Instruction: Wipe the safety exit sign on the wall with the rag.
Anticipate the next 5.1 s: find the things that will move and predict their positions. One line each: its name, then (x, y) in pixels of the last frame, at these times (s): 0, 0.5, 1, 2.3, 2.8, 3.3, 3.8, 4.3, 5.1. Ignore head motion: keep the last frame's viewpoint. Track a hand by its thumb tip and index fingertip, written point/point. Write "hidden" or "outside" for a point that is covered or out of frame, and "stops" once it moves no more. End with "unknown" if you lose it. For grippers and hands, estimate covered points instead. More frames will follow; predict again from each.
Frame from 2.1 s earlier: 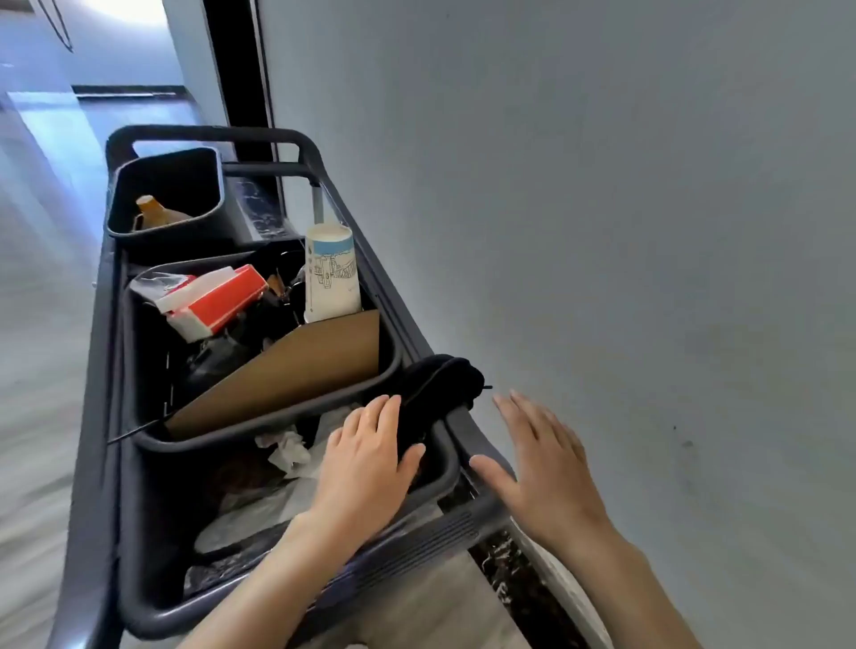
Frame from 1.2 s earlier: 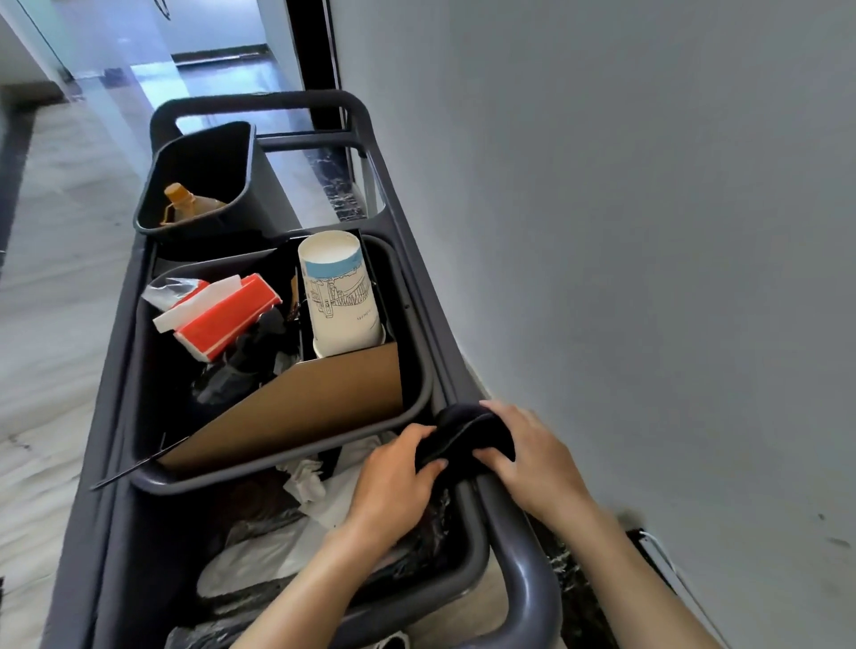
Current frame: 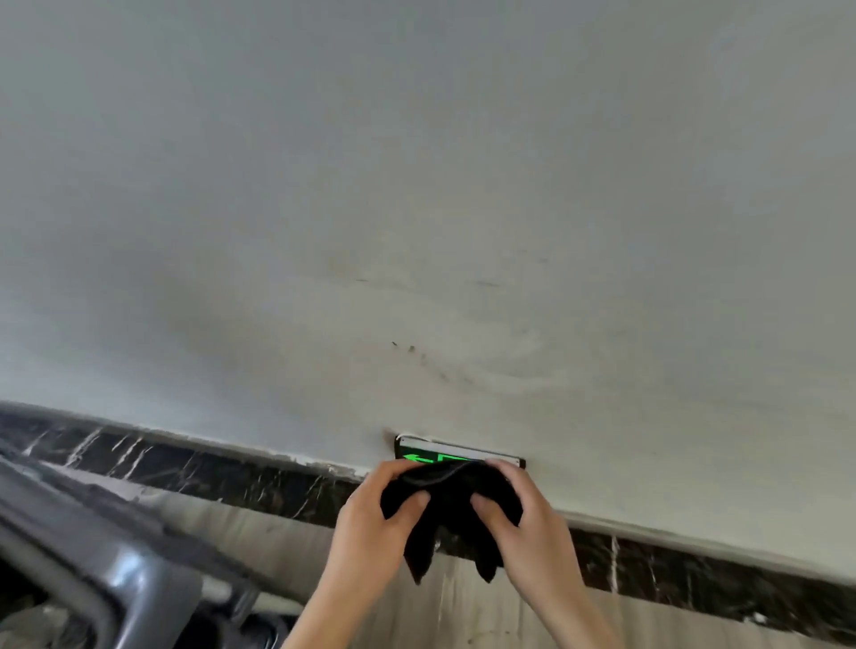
black cloth rag: (452, 506) (459, 491) (463, 490) (424, 442) (458, 448) (495, 455) (497, 460) (532, 507) (518, 477)
left hand: (422, 498)/(429, 473) (435, 487)/(441, 476) (434, 481)/(448, 479) (443, 398)/(455, 378) stops
right hand: (473, 495)/(478, 467) (473, 484)/(475, 472) (456, 492)/(472, 475) (422, 468)/(428, 448) (462, 471)/(470, 453) (498, 477)/(508, 461) (494, 481)/(507, 469) (524, 509)/(550, 499) (514, 473)/(529, 463)

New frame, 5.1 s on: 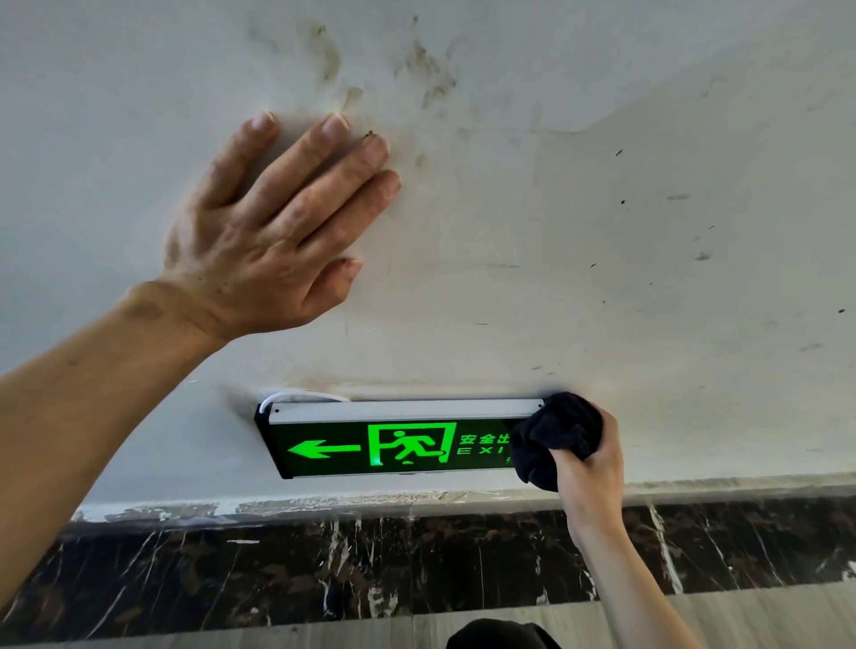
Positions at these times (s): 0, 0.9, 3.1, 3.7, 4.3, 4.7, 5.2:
black cloth rag: (554, 436) (522, 485) hidden (338, 539) (519, 456) (489, 450) (337, 462)
right hand: (539, 430)/(570, 401) (529, 481)/(536, 456) unknown

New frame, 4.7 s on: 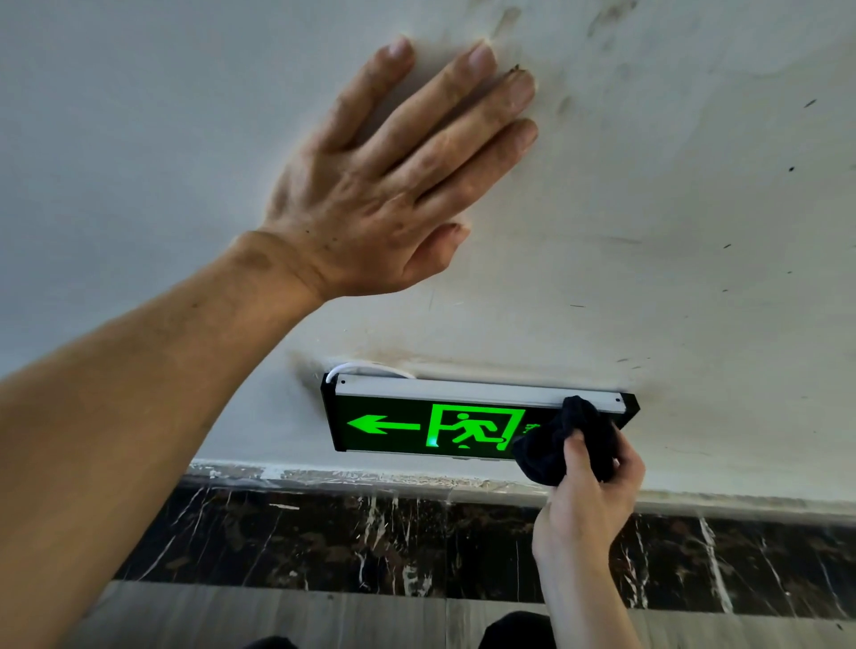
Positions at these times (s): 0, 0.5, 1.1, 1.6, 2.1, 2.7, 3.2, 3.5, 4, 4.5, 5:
black cloth rag: (562, 443) (399, 439) (337, 447) (367, 461) (464, 466) (559, 473) (582, 455) (566, 472) (482, 535) (324, 509) (260, 418)
left hand: (453, 188)/(504, 82) (454, 192)/(507, 86) (451, 189)/(510, 89) (450, 190)/(507, 90) (450, 192)/(502, 88) (450, 193)/(502, 90) (458, 195)/(502, 81) (456, 210)/(501, 90) (451, 527)/(469, 447) (326, 500)/(320, 476) (276, 418)/(231, 398)
right hand: (566, 429)/(602, 422) (402, 424)/(430, 415) (337, 439)/(367, 426) (372, 452)/(398, 443) (468, 451)/(495, 446) (566, 460)/(592, 447) (578, 434)/(606, 422) (563, 467)/(591, 434) (485, 519)/(474, 477) (391, 458)/(410, 400) (435, 282)/(425, 199)

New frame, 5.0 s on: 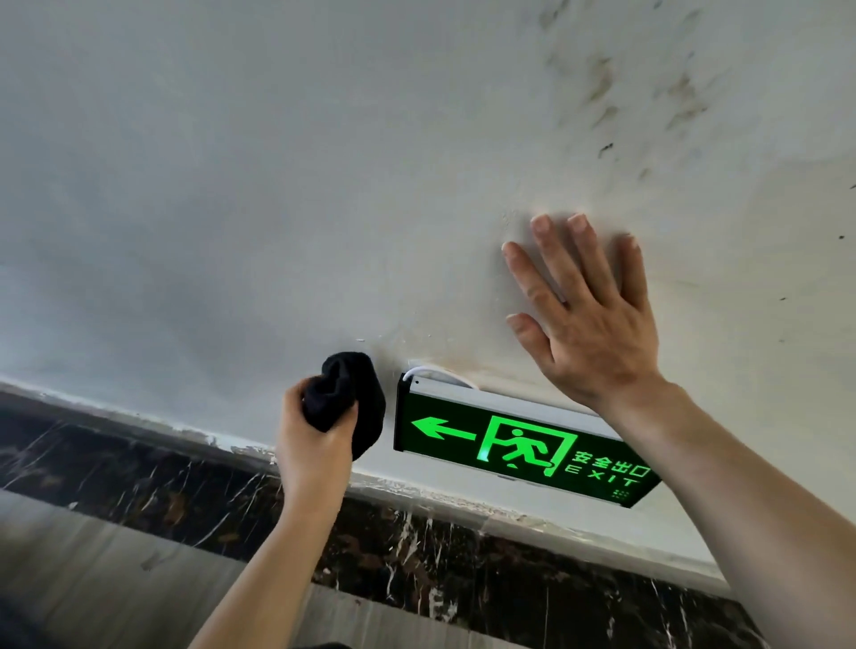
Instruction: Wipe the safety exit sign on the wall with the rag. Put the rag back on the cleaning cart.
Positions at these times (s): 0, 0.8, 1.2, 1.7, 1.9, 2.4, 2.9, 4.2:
black cloth rag: (349, 399) (389, 443) (421, 518) (443, 531) (447, 523) (513, 513) hidden hidden
left hand: (360, 402)/(331, 377) (390, 454)/(398, 427) (414, 524)/(422, 497) (445, 531)/(440, 503) (441, 502)/(449, 476) (496, 452)/(515, 433) unknown
right hand: (516, 301)/(520, 234) (510, 301)/(513, 237) (512, 298)/(515, 235) (519, 297)/(516, 235) (517, 330)/(522, 263) (561, 435)/(547, 386) unknown

